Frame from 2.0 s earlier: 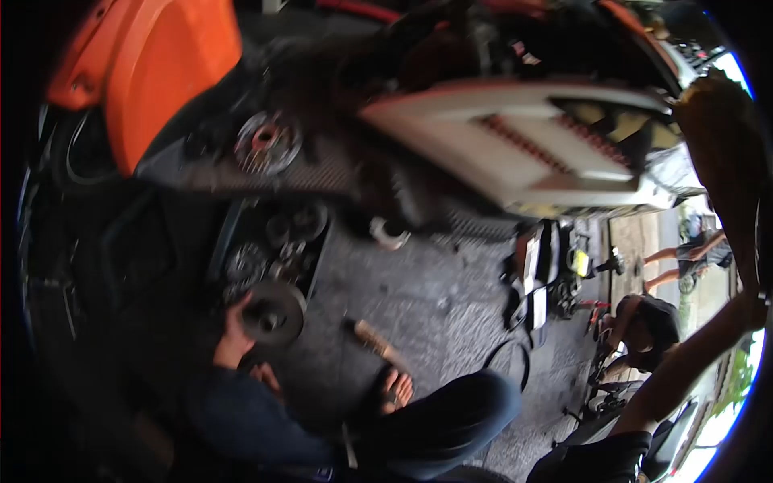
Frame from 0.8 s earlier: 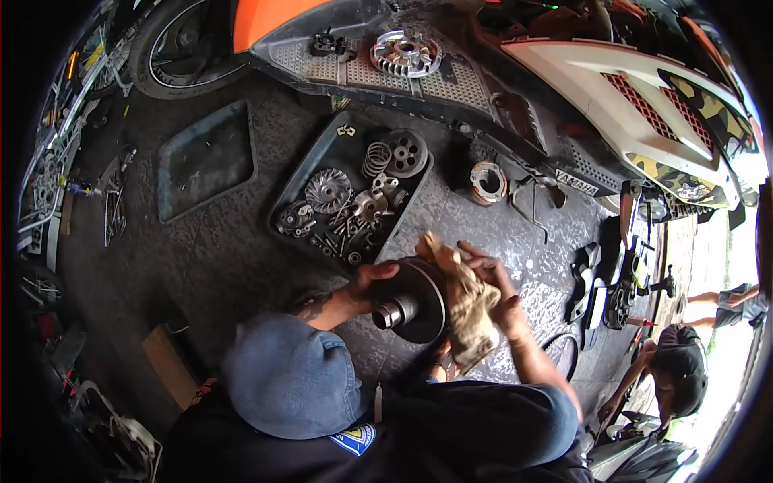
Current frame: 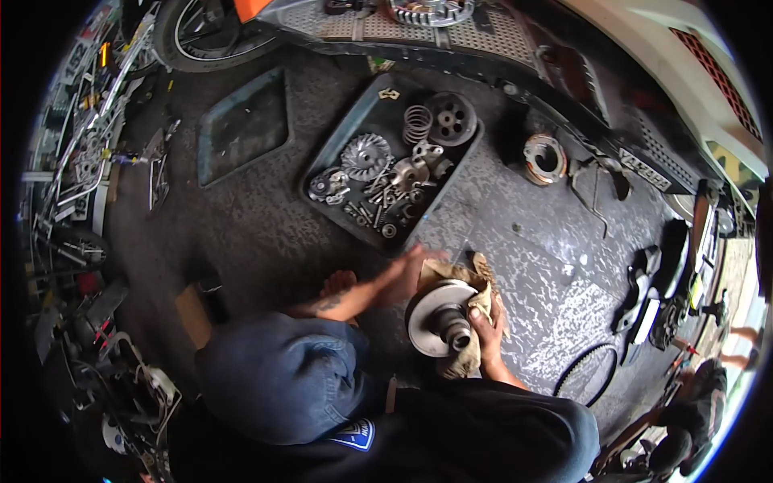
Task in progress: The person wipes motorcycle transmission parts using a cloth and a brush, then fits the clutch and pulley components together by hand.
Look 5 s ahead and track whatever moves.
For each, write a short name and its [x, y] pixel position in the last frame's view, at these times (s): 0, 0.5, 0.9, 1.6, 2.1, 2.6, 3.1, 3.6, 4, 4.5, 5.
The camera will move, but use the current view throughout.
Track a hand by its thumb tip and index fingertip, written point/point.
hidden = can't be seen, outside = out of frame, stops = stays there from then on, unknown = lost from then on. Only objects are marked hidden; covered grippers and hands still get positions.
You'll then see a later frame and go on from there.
round metal driven pulley with hub: [443, 320] [437, 303] [439, 298] [444, 281] [411, 265] [391, 238] [397, 224] [385, 218] [404, 253] [408, 277] [410, 238]
beige cloth rag: [467, 304] [445, 303] [418, 289] [412, 303] [439, 299] [464, 246] [409, 258] [476, 247] [439, 223] [423, 229] [457, 217]
left hand: [417, 241]/[441, 251] [432, 270]/[447, 282] [426, 277]/[429, 280] [434, 270]/[446, 255] [378, 227]/[417, 238] [352, 213]/[395, 211] [365, 210]/[399, 202] [338, 198]/[387, 187] [370, 204]/[409, 211] [411, 243]/[421, 247] [371, 204]/[405, 209]
right hand: [471, 308]/[473, 282] [461, 297]/[473, 279] [435, 311]/[447, 281] [459, 278]/[460, 266] [456, 272]/[463, 245] [487, 240]/[489, 231] [400, 282]/[399, 261] [531, 243]/[530, 232] [451, 241]/[451, 238] [424, 266]/[428, 250] [469, 251]/[459, 250]

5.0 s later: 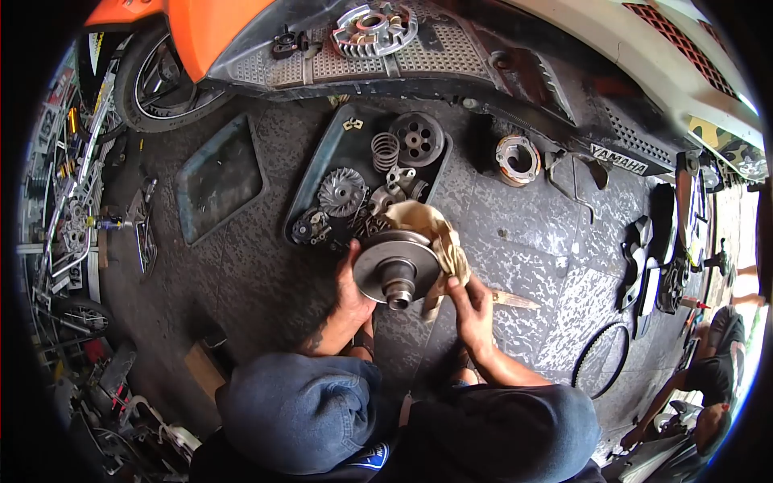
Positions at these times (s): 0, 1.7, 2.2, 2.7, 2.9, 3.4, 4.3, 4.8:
round metal driven pulley with hub: [396, 268] [407, 279] [412, 277] [390, 248] [389, 241] [398, 258] [393, 281] [392, 264]
beige cloth rag: [437, 242] [435, 260] [437, 256] [406, 269] [425, 301] [414, 293] [433, 272] [431, 292]
left hand: [352, 243]/[386, 240] [426, 283]/[428, 250] [431, 294]/[425, 277] [375, 255]/[385, 251] [372, 252]/[382, 240] [387, 282]/[398, 260] [417, 276]/[414, 247] [399, 271]/[393, 243]
right hand: [455, 272]/[446, 273] [439, 298]/[445, 285] [445, 287]/[451, 276] [407, 322]/[400, 283] [419, 337]/[413, 294] [430, 326]/[421, 288] [428, 334]/[421, 295] [460, 291]/[458, 281]

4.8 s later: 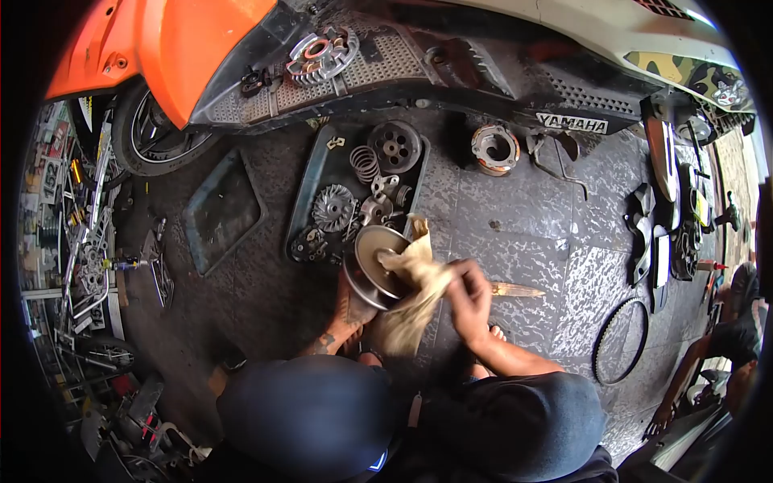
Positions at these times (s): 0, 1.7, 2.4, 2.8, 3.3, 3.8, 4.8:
round metal driven pulley with hub: [378, 267] [407, 271] [390, 289] [403, 312] [407, 299] [418, 310] [430, 324]
beige cloth rag: [413, 289] [407, 300] [447, 287] [408, 272] [425, 309] [465, 286] [502, 346]
left hand: [384, 272]/[377, 247] [399, 281]/[401, 271] [378, 299]/[403, 313] [356, 294]/[377, 295] [405, 293]/[406, 288] [420, 322]/[418, 307] [412, 338]/[423, 312]
right hand: [441, 284]/[439, 274] [402, 342]/[416, 290] [470, 298]/[462, 285] [420, 342]/[412, 281] [462, 286]/[456, 285] [579, 281]/[559, 275] [583, 317]/[554, 325]

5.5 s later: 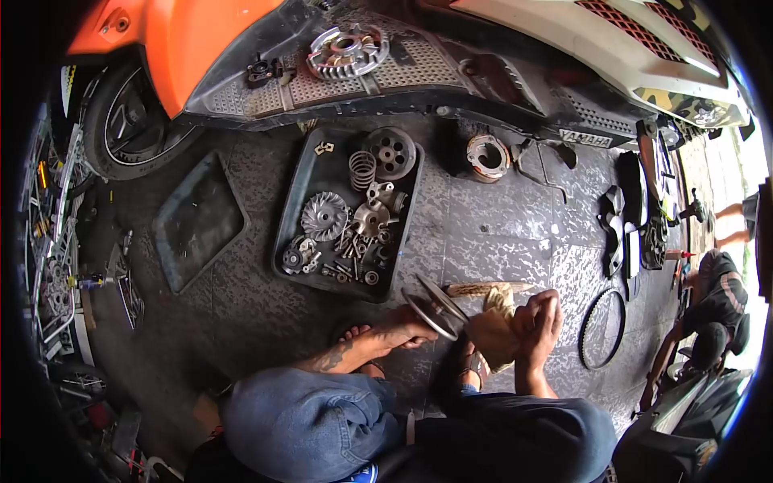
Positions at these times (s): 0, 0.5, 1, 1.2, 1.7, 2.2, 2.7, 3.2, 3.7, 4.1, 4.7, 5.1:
round metal driven pulley with hub: [434, 309] [475, 298] [463, 286] [470, 288] [468, 302] [433, 304] [432, 317] [394, 309] [397, 289] [409, 271] [391, 264] [403, 258]
beige cloth rag: [495, 332] [506, 327] [520, 301] [492, 316] [501, 328] [471, 343] [470, 332] [499, 291] [427, 289] [411, 312] [397, 312] [408, 290]
left hand: [434, 337]/[440, 323] [470, 311]/[481, 289] [461, 302]/[459, 288] [445, 306]/[441, 294] [445, 270]/[437, 254] [425, 284]/[415, 288] [420, 316]/[417, 304] [373, 287]/[386, 289] [362, 271]/[383, 270] [382, 275]/[386, 266] [366, 274]/[357, 267] [373, 273]/[376, 258]
right hand: [555, 298]/[536, 306] [498, 320]/[505, 279] [529, 306]/[530, 288] [492, 314]/[496, 293] [481, 326]/[481, 305] [463, 312]/[460, 304] [457, 310]/[459, 307] [511, 278]/[514, 263] [425, 323]/[426, 288] [425, 314]/[415, 281] [402, 323]/[393, 293] [411, 306]/[403, 265]

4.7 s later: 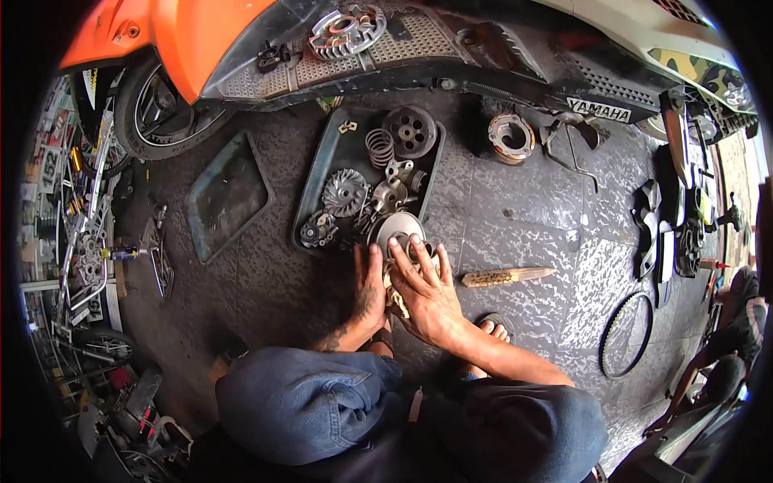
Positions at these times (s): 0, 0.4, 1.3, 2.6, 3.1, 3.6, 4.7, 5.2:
round metal driven pulley with hub: [400, 242] [411, 236] [397, 263] [401, 244] [391, 236] [372, 256] [347, 260] [340, 272]
beige cloth rag: [397, 290] [409, 271] [486, 239] [499, 248] [480, 244] [474, 249] [426, 278] [444, 300]
left hand: [371, 249]/[367, 243] [377, 249]/[385, 235] [358, 243]/[378, 233] [381, 213]/[389, 206] [382, 201]/[402, 195] [365, 194]/[383, 190] [351, 224]/[392, 247] [335, 224]/[354, 257]
right hand: [402, 302]/[395, 271] [409, 284]/[403, 242] [439, 255]/[439, 237] [466, 268]/[488, 228] [446, 266]/[477, 225] [444, 275]/[471, 232] [416, 341]/[400, 291] [440, 318]/[432, 289]

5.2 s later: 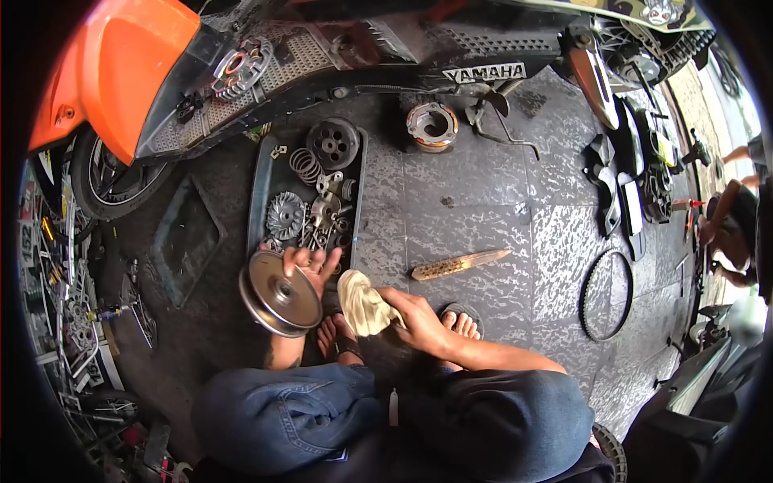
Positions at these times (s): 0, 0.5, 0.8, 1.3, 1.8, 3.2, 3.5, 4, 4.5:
round metal driven pulley with hub: [280, 292] [312, 322] [337, 322] [375, 333] [372, 333] [374, 344] [371, 348] [351, 353] [256, 313]
beige cloth rag: [366, 304] [374, 320] [373, 295] [373, 295] [380, 298] [334, 297] [304, 310] [306, 337] [258, 287]
wooden-handled wire brush: [460, 263] [460, 263] [460, 263] [495, 244] [492, 244] [432, 188] [381, 253] [355, 216] [285, 203]
left hand: [269, 248]/[289, 275] [300, 272]/[319, 303] [313, 271]/[341, 291] [361, 288]/[364, 295] [360, 290]/[362, 286] [386, 306]/[387, 308] [387, 309]/[386, 313] [374, 321]/[384, 309] [255, 260]/[267, 256]
right hand: [388, 320]/[371, 294] [402, 319]/[409, 300] [471, 273]/[462, 252] [480, 267]/[488, 247] [422, 308]/[422, 288] [462, 222]/[460, 206] [395, 286]/[397, 262] [374, 277]/[376, 256] [328, 235]/[328, 214]

